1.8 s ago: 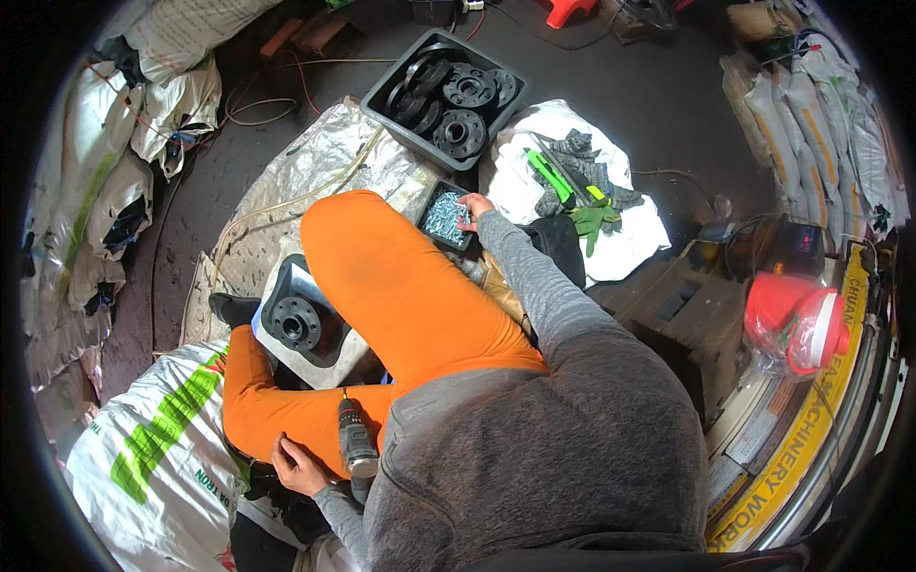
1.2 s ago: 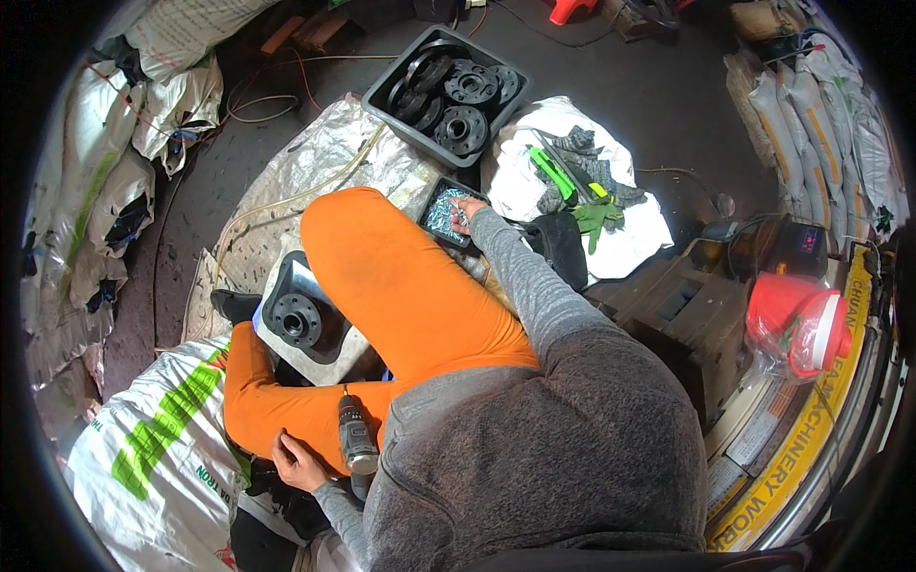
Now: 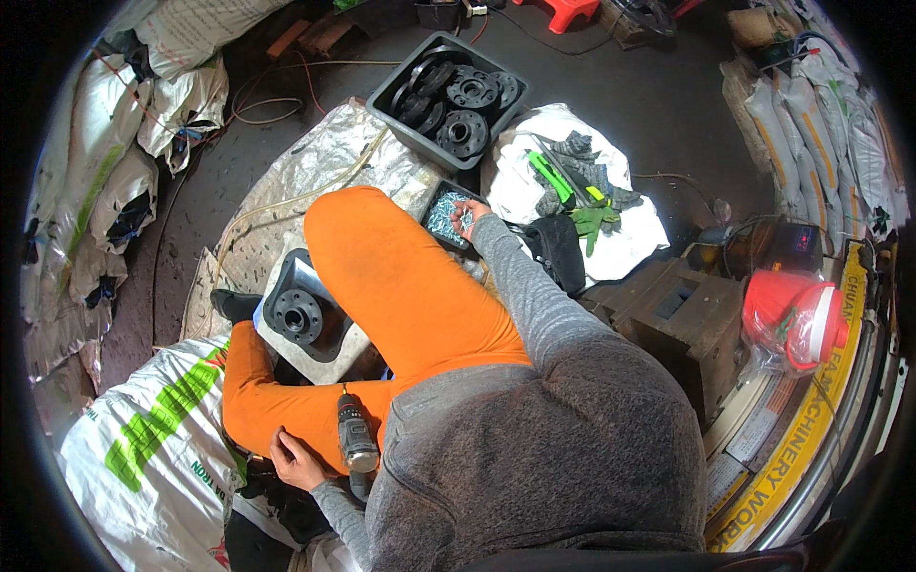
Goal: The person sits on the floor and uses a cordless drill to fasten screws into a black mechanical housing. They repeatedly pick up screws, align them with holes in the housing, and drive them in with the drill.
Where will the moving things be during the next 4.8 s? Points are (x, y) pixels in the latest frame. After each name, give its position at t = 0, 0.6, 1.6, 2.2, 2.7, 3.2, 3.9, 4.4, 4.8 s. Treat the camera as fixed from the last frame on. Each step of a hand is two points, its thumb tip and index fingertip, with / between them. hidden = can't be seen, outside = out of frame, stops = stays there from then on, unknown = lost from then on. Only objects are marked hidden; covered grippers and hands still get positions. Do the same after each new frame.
handful of silver screws: (464, 219) (390, 210) (349, 364) hidden hidden hidden hidden hidden hidden
left hand: (282, 436)/(279, 432) (287, 419)/(283, 410) (329, 388)/(322, 372) (282, 317)/(276, 317) (273, 329)/(266, 322) (273, 324)/(273, 318) (269, 321)/(275, 315) (271, 318)/(282, 312) (278, 314)/(286, 308)
right hand: (464, 200)/(453, 204) (387, 173)/(360, 175) (316, 352)/(305, 368) (312, 293)/(326, 293) (298, 304)/(308, 299) (295, 298)/(304, 298) (297, 296)/(310, 293) (300, 300)/(315, 299) (305, 295)/(318, 288)

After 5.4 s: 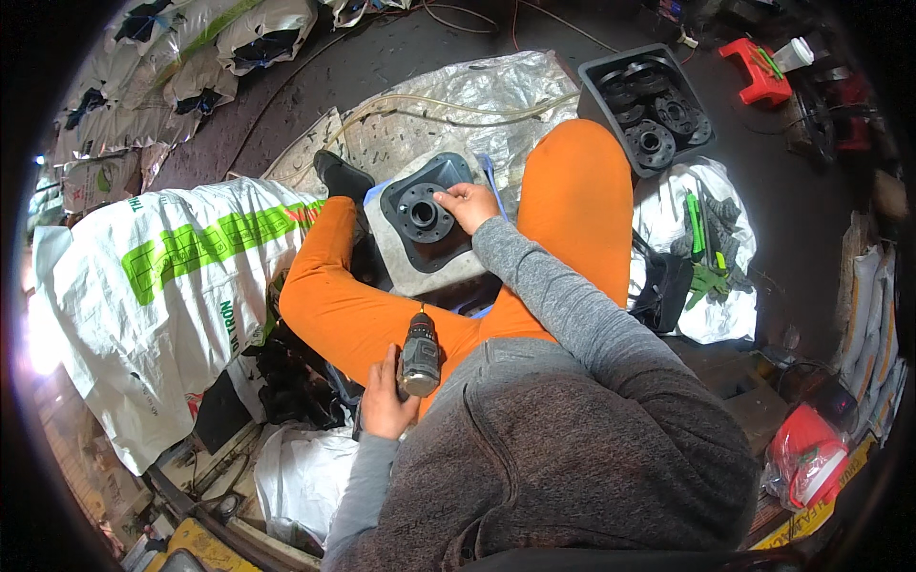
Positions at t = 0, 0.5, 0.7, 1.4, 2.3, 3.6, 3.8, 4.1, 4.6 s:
cordless drill: (418, 356) (324, 265) (333, 242) (343, 230) (353, 215) (368, 285) (346, 291) (344, 304) (350, 334)
left hand: (416, 392)/(391, 347) (345, 293)/(334, 273) (348, 274)/(342, 254) (354, 261)/(347, 245) (354, 254)/(356, 230) (390, 318)/(383, 294) (375, 324)/(368, 308) (373, 335)/(368, 324) (369, 370)/(363, 347)
right hand: (434, 198)/(446, 199) (432, 201)/(443, 202) (431, 202)/(443, 202) (429, 203)/(440, 204) (428, 209)/(436, 211) (458, 193)/(423, 219) (451, 202)/(425, 220) (437, 235)/(426, 235) (438, 275)/(431, 279)

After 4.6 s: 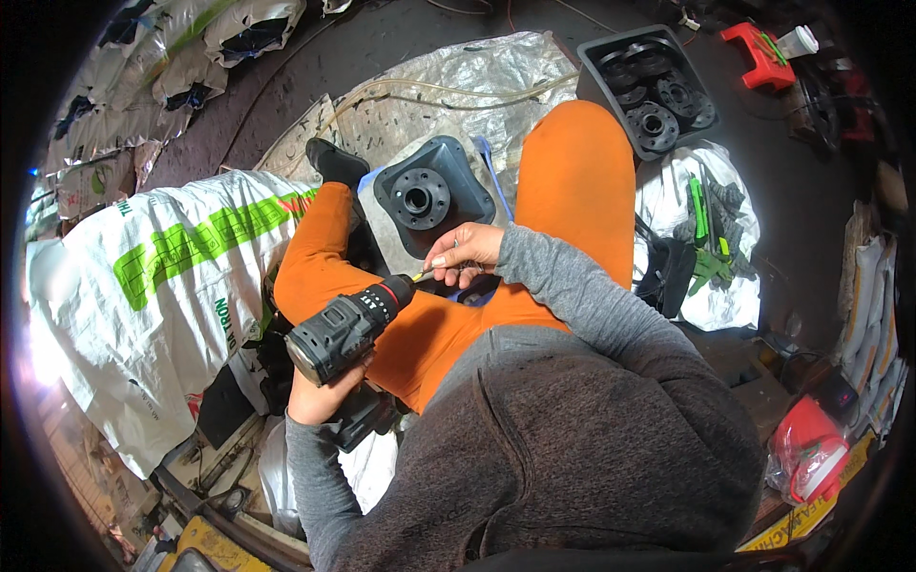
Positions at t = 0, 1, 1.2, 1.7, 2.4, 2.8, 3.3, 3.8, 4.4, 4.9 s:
cordless drill: (345, 329) (355, 248) (360, 249) (362, 258) (397, 304) (376, 294) (347, 291) (380, 295) (348, 284) (357, 266)
handful of silver screws: hidden hidden hidden hidden (479, 209) (473, 217) (463, 232) (455, 239) (451, 241) hidden
left hand: (366, 364)/(360, 341) (355, 286)/(360, 254) (358, 289)/(362, 250) (353, 294)/(363, 260) (422, 336)/(415, 310) (405, 324)/(397, 302) (381, 320)/(373, 301) (393, 314)/(386, 275) (372, 315)/(371, 293) (378, 296)/(372, 275)
right hand: (435, 263)/(428, 268) (437, 201)/(440, 206) (435, 204)/(440, 210) (435, 205)/(437, 208) (476, 175)/(448, 180) (463, 182)/(440, 192) (440, 204)/(427, 206) (437, 207)/(425, 213) (428, 211)/(428, 217) (457, 214)/(449, 224)

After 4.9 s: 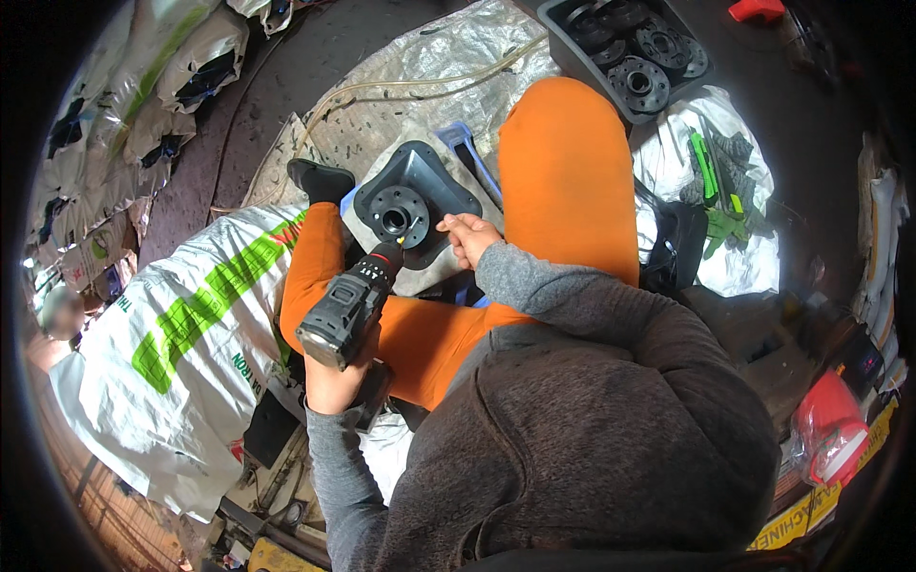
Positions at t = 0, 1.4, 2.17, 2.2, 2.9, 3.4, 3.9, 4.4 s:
cordless drill: (348, 307) (345, 296) (391, 339) (388, 338) (354, 333) (369, 339) (325, 288) (325, 258)
handful of silver screws: hidden hidden (459, 228) (460, 228) (444, 248) (442, 253) hidden hidden
left hand: (374, 333)/(365, 312) (377, 326)/(367, 300) (422, 372)/(410, 354) (421, 372)/(409, 354) (388, 364)/(375, 348) (388, 359)/(378, 333) (352, 312)/(339, 285) (342, 280)/(337, 246)
right hand: (444, 219)/(438, 229) (417, 223)/(427, 226) (452, 194)/(431, 202) (452, 195)/(430, 203) (417, 225)/(410, 228) (413, 228)/(412, 232) (447, 204)/(434, 207) (415, 221)/(419, 219)

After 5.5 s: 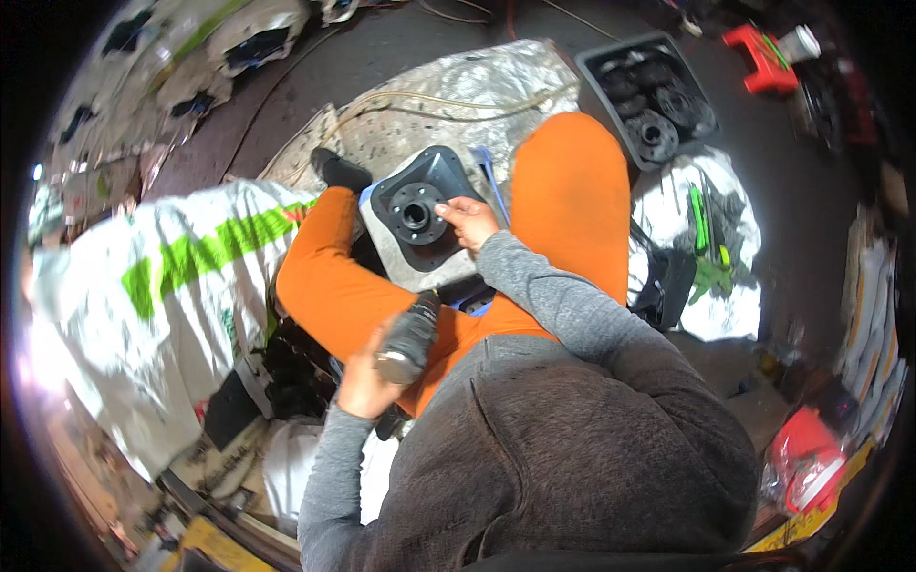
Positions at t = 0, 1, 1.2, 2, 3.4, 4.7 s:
cordless drill: (406, 340) (427, 356) (427, 356) (427, 356) (427, 356) (354, 357)
black housing with round flange: (418, 213) (305, 433) (305, 433) hidden hidden hidden
black housing with round flange: (651, 136) (651, 136) (651, 136) (651, 136) (433, 213) (423, 224)
left hand: (411, 366)/(398, 315) (283, 407)/(272, 395) (98, 438)/(85, 430) (150, 345)/(134, 332) (372, 328)/(366, 307) (378, 388)/(344, 349)
right hand: (435, 207)/(441, 211) (628, 104)/(604, 101) (660, 99)/(637, 94) (662, 148)/(664, 148) (437, 196)/(453, 193) (437, 164)/(428, 181)

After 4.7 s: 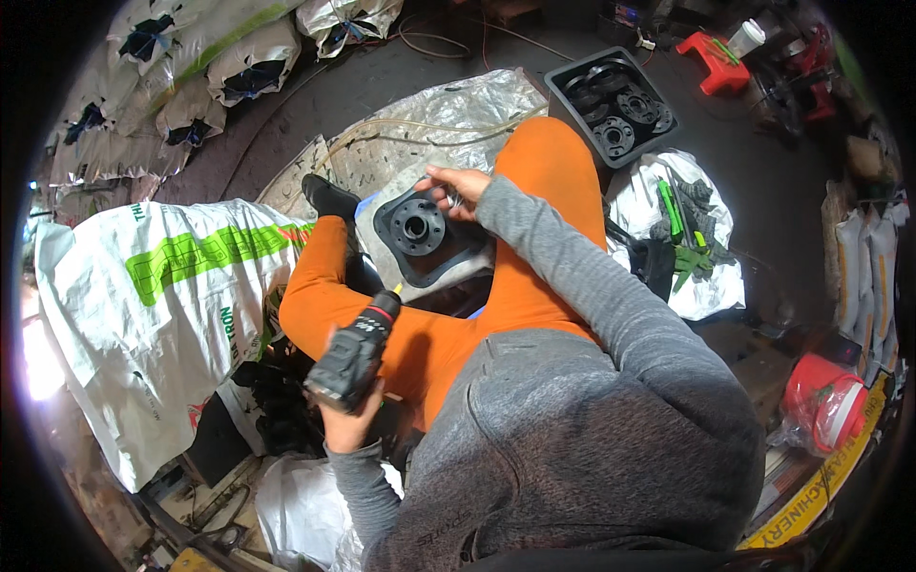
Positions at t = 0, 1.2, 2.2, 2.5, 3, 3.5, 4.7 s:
cordless drill: (353, 356) (353, 342) (355, 343) (377, 348) (336, 298) (335, 269) (321, 258)
handful of silver screws: (454, 199) (450, 266) (447, 278) (452, 276) hidden hidden hidden
left hand: (380, 380)/(345, 338) (381, 360)/(366, 338) (385, 366)/(364, 325) (389, 355)/(379, 312) (363, 314)/(354, 294) (358, 288)/(351, 271) (350, 279)/(338, 262)
right hand: (428, 172)/(420, 191) (429, 244)/(415, 257) (424, 259)/(416, 265) (427, 258)/(421, 266) (454, 224)/(451, 234) (425, 228)/(435, 232) (413, 222)/(419, 235)

